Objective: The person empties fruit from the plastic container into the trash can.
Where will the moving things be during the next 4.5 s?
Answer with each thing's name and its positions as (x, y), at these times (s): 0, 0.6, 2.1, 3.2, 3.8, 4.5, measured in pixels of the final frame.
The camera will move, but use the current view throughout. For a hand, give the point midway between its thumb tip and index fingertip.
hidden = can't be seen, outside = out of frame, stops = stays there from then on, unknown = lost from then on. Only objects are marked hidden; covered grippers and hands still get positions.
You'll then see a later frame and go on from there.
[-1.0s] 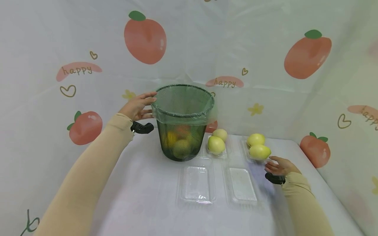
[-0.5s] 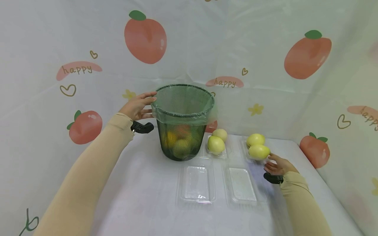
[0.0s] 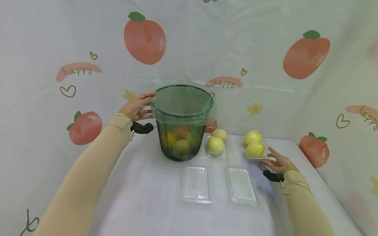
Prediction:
clear plastic clamshell container: (254, 147) (257, 145) (247, 113) (233, 91) (230, 85) (226, 81)
yellow lemon: (253, 138) (257, 137) (243, 102) (226, 82) (223, 77) (219, 74)
yellow lemon: (255, 150) (259, 145) (248, 116) (234, 96) (232, 90) (228, 86)
right hand: (268, 152) (271, 147) (266, 115) (254, 84) (249, 77) (244, 70)

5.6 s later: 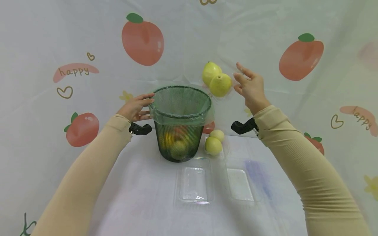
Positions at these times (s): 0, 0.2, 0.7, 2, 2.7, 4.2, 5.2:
clear plastic clamshell container: (219, 79) (219, 79) (217, 78) (215, 78) (215, 75) (211, 74) (222, 78)
yellow lemon: (220, 85) (220, 85) (219, 84) (217, 84) (217, 79) (212, 79) hidden
right hand: (234, 67) (234, 66) (231, 65) (230, 64) (228, 61) (221, 60) (240, 63)

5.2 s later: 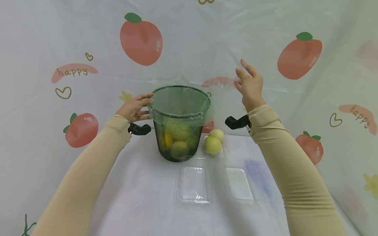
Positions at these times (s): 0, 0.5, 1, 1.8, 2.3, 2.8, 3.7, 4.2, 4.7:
clear plastic clamshell container: (221, 77) (237, 82) (254, 96) (263, 120) (258, 135) (253, 142) (255, 148) stops
right hand: (238, 62) (255, 69) (272, 84) (278, 114) (274, 132) (269, 141) (273, 152) unknown

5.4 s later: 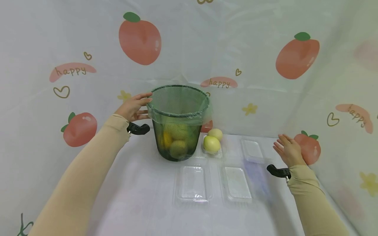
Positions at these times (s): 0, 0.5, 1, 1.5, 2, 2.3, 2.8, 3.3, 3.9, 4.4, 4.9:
clear plastic clamshell container: (212, 147) (212, 147) (212, 147) (212, 147) (212, 147) (212, 147) (214, 146) (215, 146) (214, 145) (216, 140) (222, 137)
yellow apple: (211, 145) (211, 145) (211, 145) (211, 145) (211, 145) (211, 145) (213, 145) (214, 146) (213, 146) (215, 142) (221, 139)
yellow-pink peach: (216, 134) (216, 134) (216, 134) (216, 134) (216, 134) (216, 134) (216, 134) (216, 134) (212, 133) (215, 130) (221, 126)
right hand: (280, 135) (246, 129) (232, 139) (224, 143) (225, 145) (222, 145) (226, 143) (227, 140) (226, 138) (229, 136) (236, 134)

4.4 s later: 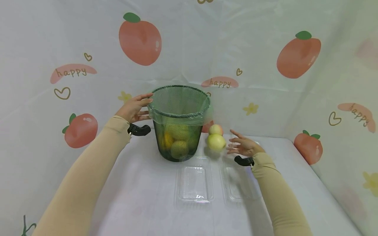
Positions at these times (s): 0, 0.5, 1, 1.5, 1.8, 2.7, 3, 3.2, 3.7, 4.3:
clear plastic clamshell container: (217, 140) (223, 137) (230, 135) (237, 126) (239, 119) (232, 88) (227, 83) (223, 81) (215, 80) (212, 78)
yellow apple: (216, 142) (222, 139) (229, 137) (235, 128) (237, 122) (230, 94) (223, 91) (219, 90) (212, 89) (209, 89)
yellow-pink peach: (216, 130) (222, 127) (229, 125) (236, 115) (239, 108) (234, 78) (227, 75) (223, 72) (214, 71) (210, 70)
right hand: (230, 136) (238, 134) (247, 131) (254, 121) (258, 114) (250, 82) (241, 76) (235, 73) (223, 73) (218, 71)

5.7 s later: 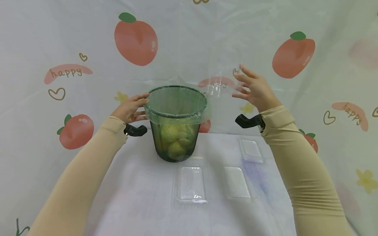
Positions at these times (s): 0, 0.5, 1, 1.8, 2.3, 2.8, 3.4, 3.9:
clear plastic clamshell container: (219, 83) (231, 93) (235, 107) (221, 134) (215, 141) (213, 144) stops
right hand: (236, 68) (249, 79) (255, 94) (235, 127) (228, 137) (225, 141) (226, 143) unknown

